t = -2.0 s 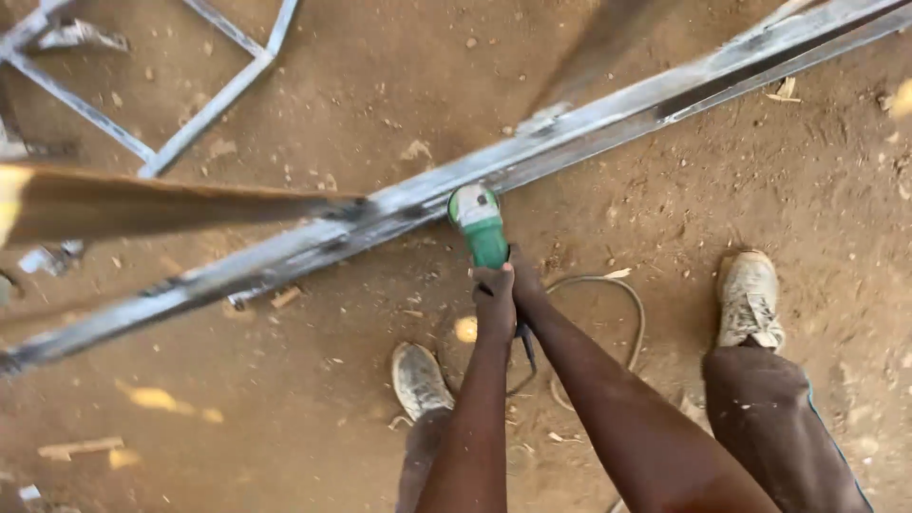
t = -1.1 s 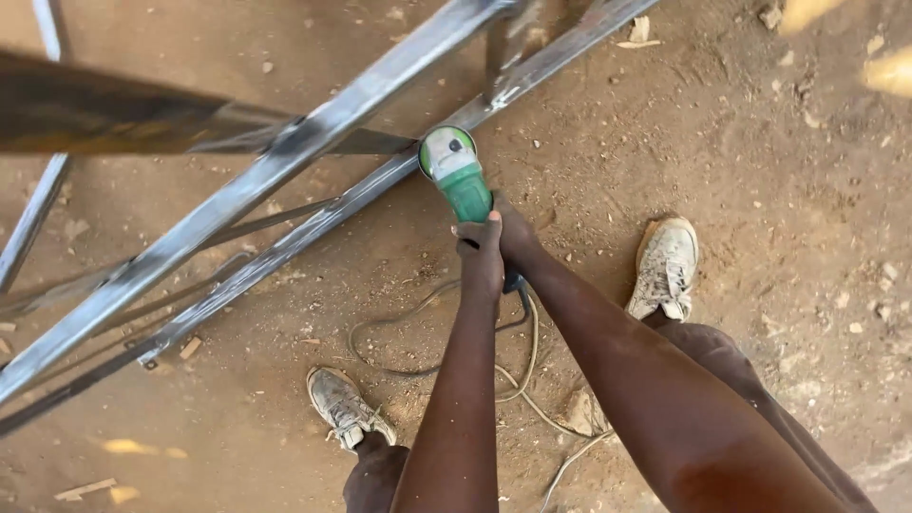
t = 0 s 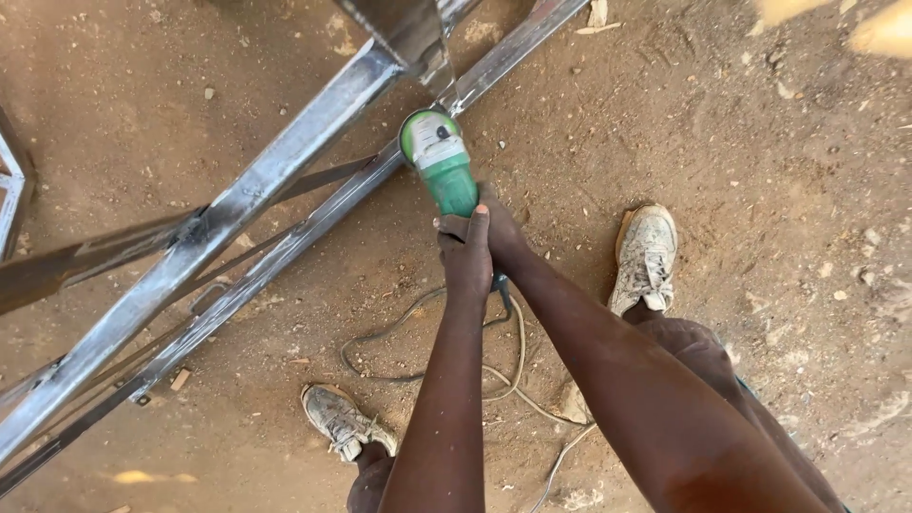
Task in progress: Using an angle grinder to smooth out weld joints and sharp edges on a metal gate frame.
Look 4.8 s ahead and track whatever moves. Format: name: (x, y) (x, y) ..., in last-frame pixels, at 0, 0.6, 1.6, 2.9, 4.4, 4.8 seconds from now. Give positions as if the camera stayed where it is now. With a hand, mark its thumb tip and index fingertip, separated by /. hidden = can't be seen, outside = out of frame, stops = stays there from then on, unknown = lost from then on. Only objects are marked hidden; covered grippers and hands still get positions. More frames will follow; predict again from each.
green angle grinder: (450, 182) (425, 170) (363, 261) (331, 284) (416, 206) (370, 252)
left hand: (482, 204)/(444, 228) (460, 196)/(427, 219) (400, 266)/(395, 284) (360, 287)/(367, 295) (455, 212)/(442, 225) (414, 254)/(410, 257)
right hand: (469, 185)/(460, 188) (446, 176)/(439, 187) (393, 276)/(392, 262) (356, 310)/(356, 284) (443, 238)/(442, 212) (394, 277)/(395, 261)

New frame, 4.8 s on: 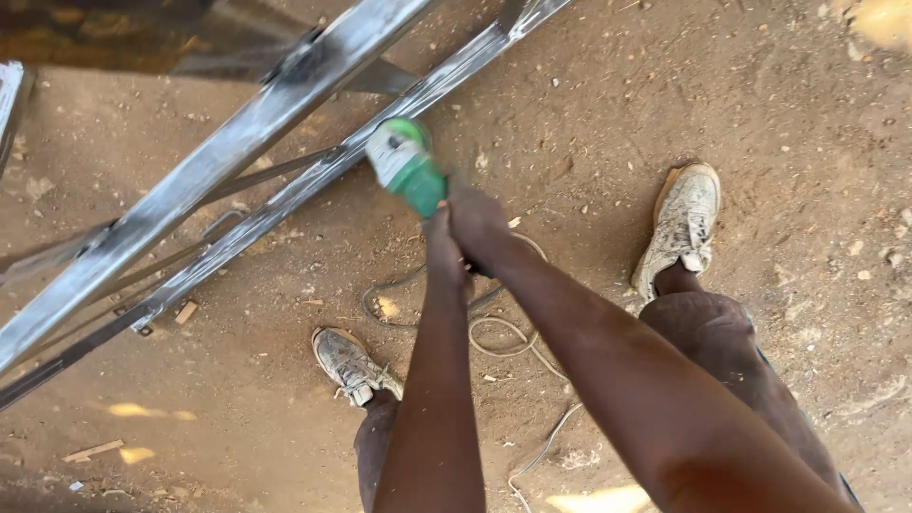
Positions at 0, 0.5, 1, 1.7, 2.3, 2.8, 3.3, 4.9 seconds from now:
green angle grinder: (418, 181) (462, 171) (838, 155) outside outside hidden hidden hidden
left hand: (468, 185)/(453, 194) (496, 190)/(475, 194) outside/(754, 192) outside unknown
right hand: (445, 207)/(443, 193) (485, 211)/(485, 199) (822, 196)/(817, 192) outside outside unknown

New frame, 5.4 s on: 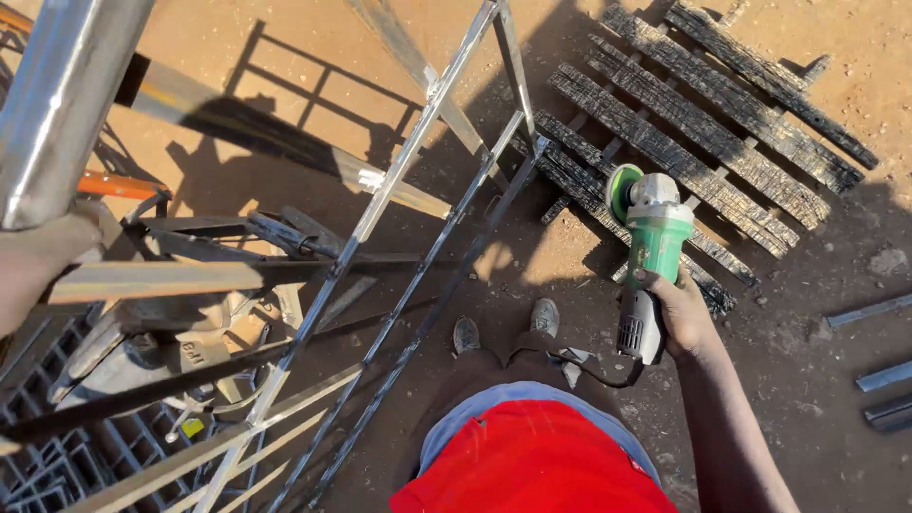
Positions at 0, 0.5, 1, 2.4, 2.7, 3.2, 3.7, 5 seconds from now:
green angle grinder: (654, 249) (624, 250) (572, 231) (563, 137) (568, 148) (548, 169) (543, 169) (533, 199)
metal gate frame: (306, 306) (405, 278) (443, 267) stops
right hand: (636, 281)/(636, 264) (610, 278)/(612, 265) (547, 257)/(566, 250) (564, 156)/(575, 139) (571, 168)/(583, 151) (553, 188)/(565, 176) (544, 187)/(557, 178) (536, 211)/(545, 198)

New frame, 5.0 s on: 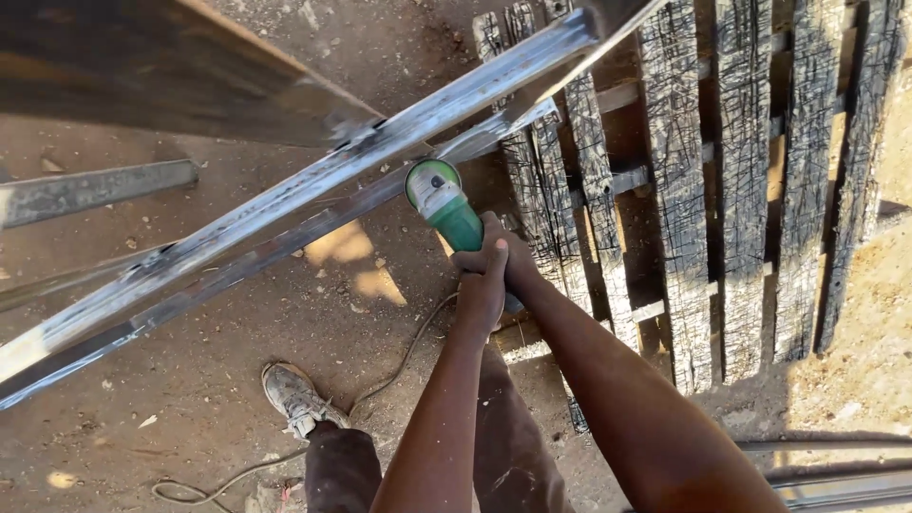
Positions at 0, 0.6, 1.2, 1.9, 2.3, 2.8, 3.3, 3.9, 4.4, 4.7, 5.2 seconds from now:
green angle grinder: (455, 221) (508, 204) (471, 212) (391, 256) (375, 263) (427, 256) (428, 240) (390, 243) (356, 260) (332, 272) (302, 302)
left hand: (496, 239)/(473, 269) (536, 245)/(500, 252) (508, 239)/(480, 260) (420, 275)/(416, 288) (396, 287)/(396, 293) (434, 305)/(425, 301) (422, 305)/(415, 293) (390, 302)/(394, 293) (359, 317)/(369, 307) (325, 325)/(345, 317) (302, 346)/(319, 331)
right hand: (448, 253)/(475, 220) (478, 236)/(510, 218) (454, 248)/(482, 226) (394, 260)/(413, 255) (401, 252)/(411, 260) (432, 265)/(457, 255) (429, 261)/(461, 246) (396, 265)/(431, 244) (369, 285)/(402, 258) (346, 294)/(381, 264) (302, 313)/(332, 305)

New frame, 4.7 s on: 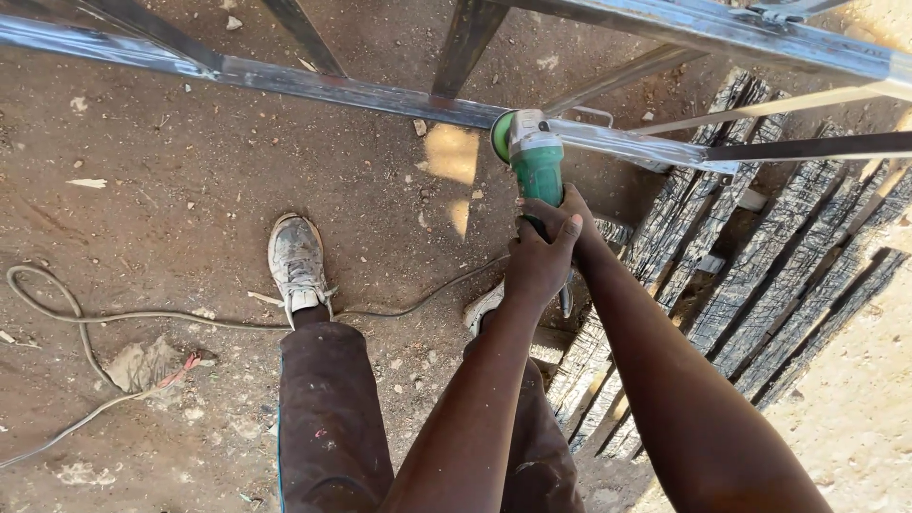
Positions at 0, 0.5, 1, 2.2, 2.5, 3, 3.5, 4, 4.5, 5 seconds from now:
green angle grinder: (539, 172) (502, 178) (476, 175) (352, 145) (380, 158) (360, 158) (405, 168) (397, 160) (343, 147) (301, 138)
left hand: (572, 212)/(519, 220) (511, 217)/(474, 217) (486, 219)/(462, 216) (351, 187)/(359, 203) (363, 208)/(362, 215) (331, 209)/(347, 222) (353, 208)/(363, 216) (375, 208)/(375, 211) (336, 197)/(341, 206) (293, 189)/(311, 200)
right hand: (514, 201)/(545, 198) (490, 188)/(505, 202) (456, 193)/(481, 195) (344, 184)/(382, 168) (364, 189)/(406, 180) (349, 191)/(391, 181) (376, 186)/(409, 184) (385, 185)/(415, 192) (328, 182)/(369, 175) (296, 181)/(339, 165)

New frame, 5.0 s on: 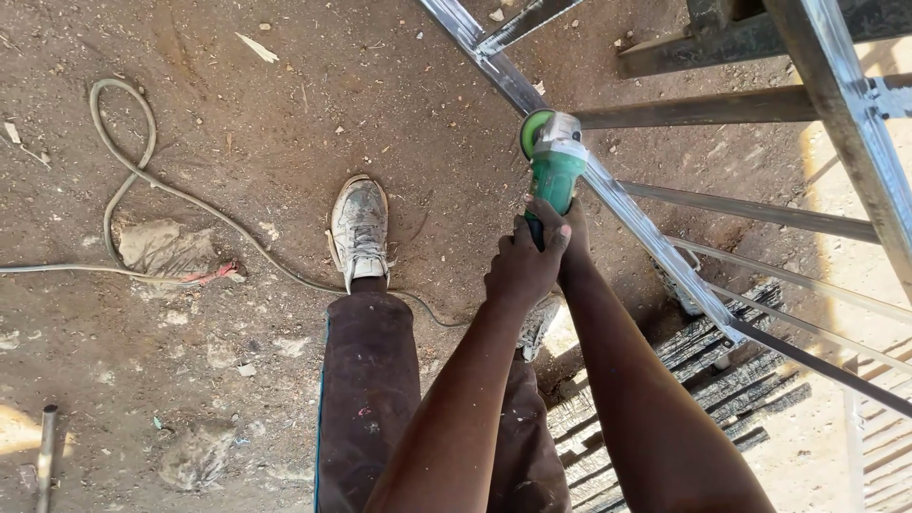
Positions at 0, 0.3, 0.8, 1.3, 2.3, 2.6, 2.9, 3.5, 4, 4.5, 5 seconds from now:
green angle grinder: (554, 174) (535, 145) (526, 107) (498, 129) (543, 168) (568, 194) (606, 238) (679, 314) (699, 326) (725, 359) (708, 337)
left hand: (560, 225)/(517, 220) (530, 191)/(494, 194) (526, 165)/(485, 163) (505, 179)/(460, 178) (541, 218)/(496, 207) (570, 245)/(521, 230) (611, 286)/(560, 266) (695, 358)/(638, 330) (721, 371)/(662, 343) (737, 406)/(684, 370) (742, 391)/(669, 359)
right hand: (517, 198)/(543, 200) (502, 167)/(534, 173) (488, 135)/(522, 141) (462, 152)/(495, 160) (503, 183)/(526, 193) (531, 206)/(547, 214) (571, 241)/(581, 253) (646, 313)/(647, 322) (668, 325)/(668, 333) (694, 351)/(688, 359) (679, 341)/(676, 342)

